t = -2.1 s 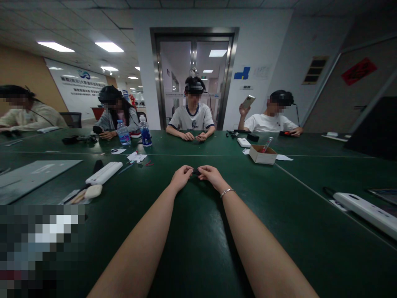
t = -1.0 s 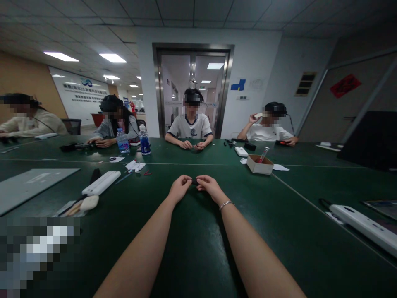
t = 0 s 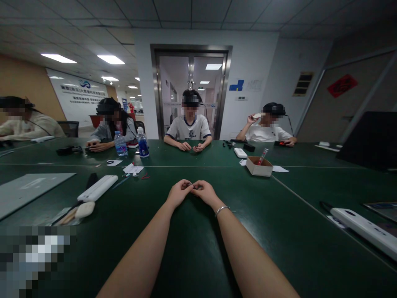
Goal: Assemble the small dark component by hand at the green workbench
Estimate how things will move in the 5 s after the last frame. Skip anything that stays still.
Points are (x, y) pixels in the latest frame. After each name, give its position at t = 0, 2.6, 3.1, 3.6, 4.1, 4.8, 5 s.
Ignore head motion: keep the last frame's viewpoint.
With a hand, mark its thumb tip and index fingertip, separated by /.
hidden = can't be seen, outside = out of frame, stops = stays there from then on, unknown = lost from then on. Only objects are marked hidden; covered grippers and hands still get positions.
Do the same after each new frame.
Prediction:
right hand: (190, 191)/(192, 189) (310, 147)/(272, 158) (192, 188)/(190, 184) (191, 190)/(190, 184) (190, 191)/(189, 189) (192, 192)/(192, 185) (194, 190)/(194, 184)

